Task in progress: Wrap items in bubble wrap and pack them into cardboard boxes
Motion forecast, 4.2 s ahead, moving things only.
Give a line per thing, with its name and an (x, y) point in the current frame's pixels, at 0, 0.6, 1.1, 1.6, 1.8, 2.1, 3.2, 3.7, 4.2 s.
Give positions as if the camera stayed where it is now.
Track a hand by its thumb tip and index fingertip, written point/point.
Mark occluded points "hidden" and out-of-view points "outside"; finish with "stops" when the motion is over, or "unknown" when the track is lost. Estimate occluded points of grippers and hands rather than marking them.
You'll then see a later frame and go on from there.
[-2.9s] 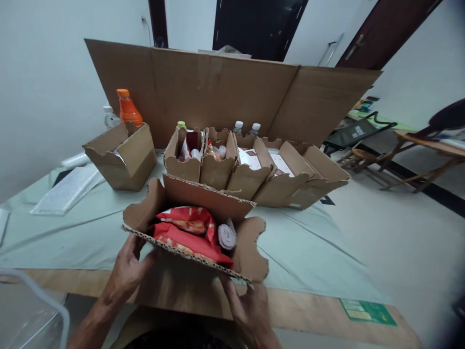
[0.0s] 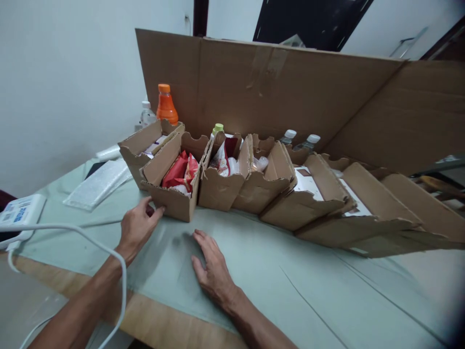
cardboard box with red snack bags: (174, 178) (181, 161) stops
cardboard box with white and purple packs: (145, 151) (145, 151) (145, 151) (145, 151) (145, 151) (145, 151) (145, 151) (184, 239) (243, 223)
left hand: (164, 206)/(158, 201) (189, 214)/(182, 195) (185, 216)/(184, 196) (187, 218)/(186, 195) (181, 232)/(184, 211) (146, 258)/(153, 239) (105, 272)/(90, 242) (147, 260)/(140, 231) (180, 245)/(178, 221)
right hand: (196, 258)/(191, 235) (196, 257)/(190, 238) (209, 221)/(205, 208) (202, 216)/(197, 205) (172, 205)/(162, 198) (141, 174)/(136, 167) (258, 272)/(246, 276) (221, 301)/(242, 249) (266, 258)/(266, 242)

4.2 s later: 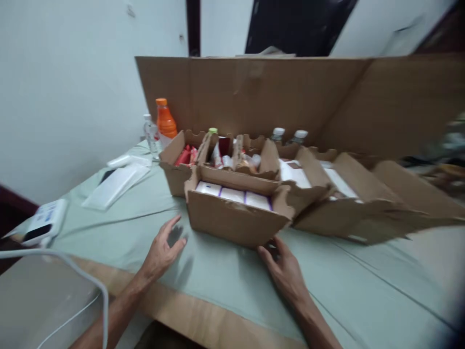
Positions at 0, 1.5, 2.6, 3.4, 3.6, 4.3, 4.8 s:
large bubble wrap sheet: (111, 188) (168, 297) (233, 306) (222, 306) (220, 314) (228, 312) (231, 310)
left hand: (183, 235)/(180, 215) (137, 261)/(148, 267) (199, 278)/(200, 261) (192, 287)/(193, 268) (192, 288)/(192, 270) (189, 276)/(192, 260) (207, 286)/(215, 278)
right hand: (260, 243)/(261, 231) (229, 292)/(228, 254) (296, 341)/(280, 307) outside/(259, 342) (280, 347)/(268, 347) (286, 283)/(282, 269) outside/(296, 321)

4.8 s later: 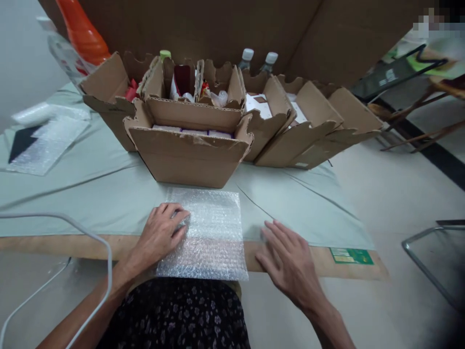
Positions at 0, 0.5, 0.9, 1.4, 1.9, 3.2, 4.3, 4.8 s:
cardboard box with white and purple packs: (190, 145) (190, 145) (190, 145) (190, 145) (190, 145) (190, 145) (178, 150) (82, 177)
large bubble wrap sheet: (204, 234) (207, 233) (212, 233) (217, 234) (206, 120) (199, 139) (81, 85) (81, 85)
left hand: (181, 223)/(189, 215) (165, 263)/(176, 243) (174, 227)/(176, 210) (180, 227)/(177, 231) (108, 104)/(106, 90) (150, 123)/(155, 117) (134, 186)/(115, 167) (30, 177)/(17, 147)
right hand: (255, 249)/(254, 227) (254, 260)/(243, 255) (245, 224)/(242, 219) (248, 225)/(247, 223) (282, 110)/(292, 69) (254, 118)/(246, 132) (223, 187)/(229, 175) (133, 243)/(132, 198)

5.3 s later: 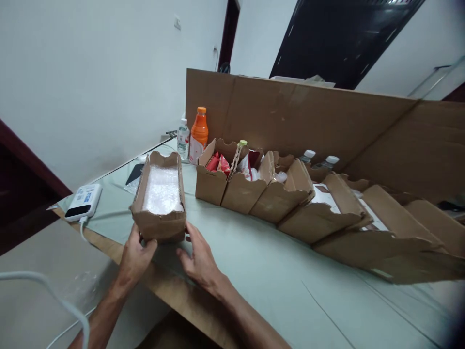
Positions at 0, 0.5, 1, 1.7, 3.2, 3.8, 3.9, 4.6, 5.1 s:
cardboard box with white and purple packs: (161, 198) (184, 163) stops
left hand: (157, 237)/(151, 220) (176, 187)/(175, 176) unknown
right hand: (180, 251)/(183, 218) (186, 237)/(185, 213) (187, 234)/(183, 216) (178, 346)/(168, 316) (283, 328)/(280, 307) (283, 324)/(279, 304) (284, 325)/(280, 304) (287, 331)/(282, 311) (288, 332)/(284, 312)

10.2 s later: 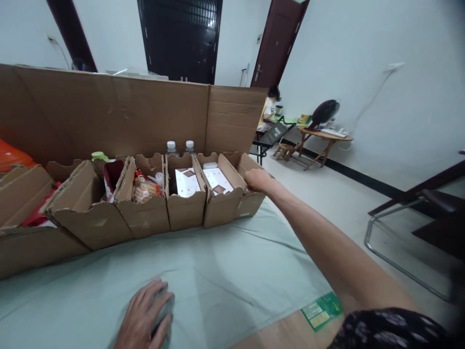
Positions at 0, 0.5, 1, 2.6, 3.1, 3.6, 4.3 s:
small folded bubble wrap: hidden (225, 246) (148, 290) (152, 289) (152, 290) (154, 288) (134, 303)
left hand: (166, 311)/(171, 293) (155, 317)/(152, 281) (141, 293)/(141, 270) (136, 292)/(139, 281) (136, 289)/(140, 282) (135, 290)/(140, 282) (114, 289)/(117, 259)
right hand: (241, 184)/(242, 177) (247, 236)/(246, 240) (214, 166)/(212, 167) (201, 170)/(202, 166) (196, 168)/(198, 165) (199, 159)/(202, 155) (158, 261)/(157, 254)

